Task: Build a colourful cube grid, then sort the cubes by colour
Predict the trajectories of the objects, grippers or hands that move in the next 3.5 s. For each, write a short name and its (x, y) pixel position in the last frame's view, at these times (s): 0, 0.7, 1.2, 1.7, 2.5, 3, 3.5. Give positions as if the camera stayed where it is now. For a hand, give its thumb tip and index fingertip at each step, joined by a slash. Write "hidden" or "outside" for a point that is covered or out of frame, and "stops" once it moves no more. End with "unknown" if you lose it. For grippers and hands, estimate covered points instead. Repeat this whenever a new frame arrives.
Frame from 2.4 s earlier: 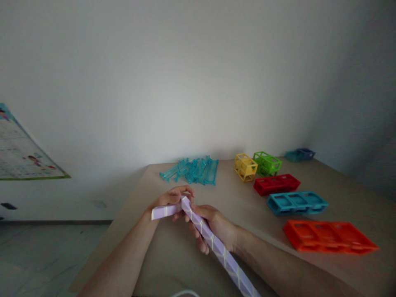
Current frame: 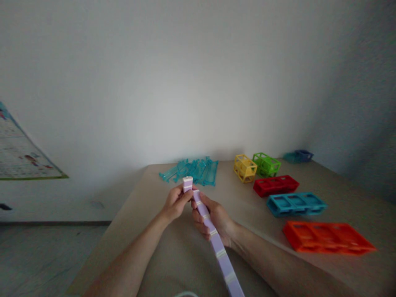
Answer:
purple and white snake puzzle: (214, 236) (211, 236) (216, 237) (212, 236) (216, 230) (208, 228) (206, 188)
left hand: (193, 190)/(196, 191) (187, 186)/(191, 202) (189, 186)/(196, 198) (188, 182)/(194, 188) (182, 181)/(186, 179) (145, 174)/(152, 175) (129, 182)/(131, 178)
right hand: (199, 193)/(194, 206) (193, 200)/(184, 213) (194, 201)/(186, 211) (192, 203)/(192, 206) (197, 193)/(192, 205) (187, 216)/(186, 221) (190, 188)/(185, 186)

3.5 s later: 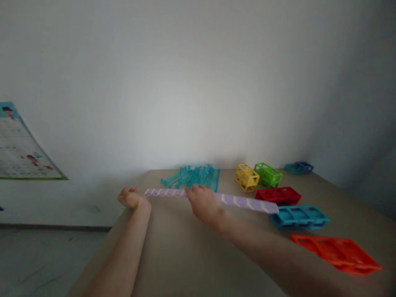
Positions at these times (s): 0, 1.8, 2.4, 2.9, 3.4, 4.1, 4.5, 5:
purple and white snake puzzle: (209, 197) (211, 169) stops
translucent teal wavy track piece: hidden (199, 209) (197, 205) (198, 210) (197, 209) (227, 181) (235, 191) (235, 191)
left hand: (131, 187)/(133, 183) (196, 190)/(197, 192) (189, 186)/(196, 192) (190, 188)/(199, 191) (186, 186)/(196, 191) (195, 188)/(195, 191) (191, 185)/(195, 184) (192, 184)/(194, 184)
right hand: (193, 196)/(188, 194) (201, 194)/(197, 201) (200, 193)/(200, 204) (200, 192)/(196, 202) (199, 192)/(192, 198) (226, 185)/(230, 180) (205, 189)/(204, 180) (208, 188)/(208, 185)

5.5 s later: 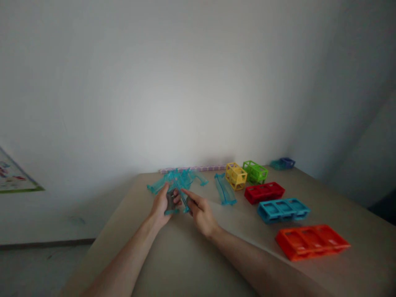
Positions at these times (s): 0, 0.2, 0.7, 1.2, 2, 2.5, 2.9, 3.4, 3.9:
translucent teal straight track piece: (178, 202) (179, 205) (181, 203) (197, 176) (208, 183) (207, 190) stops
pile of translucent teal track pieces: (176, 180) (176, 180) (176, 180) (176, 180) (164, 181) (161, 181) stops
left hand: (172, 182)/(177, 190) (173, 185)/(173, 183) (174, 186)/(165, 178) (181, 188)/(181, 177) (192, 189)/(194, 187) (205, 205)/(209, 186) (212, 202)/(213, 187) (174, 202)/(175, 195) (168, 194)/(169, 188)
right hand: (187, 201)/(178, 190) (186, 204)/(178, 191) (189, 199)/(182, 189) (200, 188)/(201, 175) (202, 192)/(208, 185) (220, 189)/(219, 185) (226, 189)/(223, 189) (194, 188)/(192, 179) (179, 179)/(180, 178)

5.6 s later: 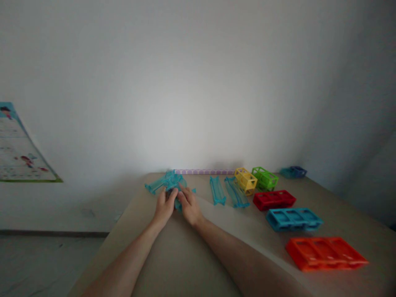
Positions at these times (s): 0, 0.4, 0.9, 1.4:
translucent teal curved track piece: (180, 199) (191, 178) (203, 183) (203, 188)
translucent teal curved track piece: (171, 191) (174, 188) (167, 188) (144, 179)
left hand: (176, 187)/(175, 190) (178, 189)/(177, 184) (173, 189)/(172, 189) (146, 186)/(151, 188)
right hand: (181, 190)/(176, 184) (192, 185)/(195, 172) (196, 186)/(203, 181) (183, 192)/(180, 187)

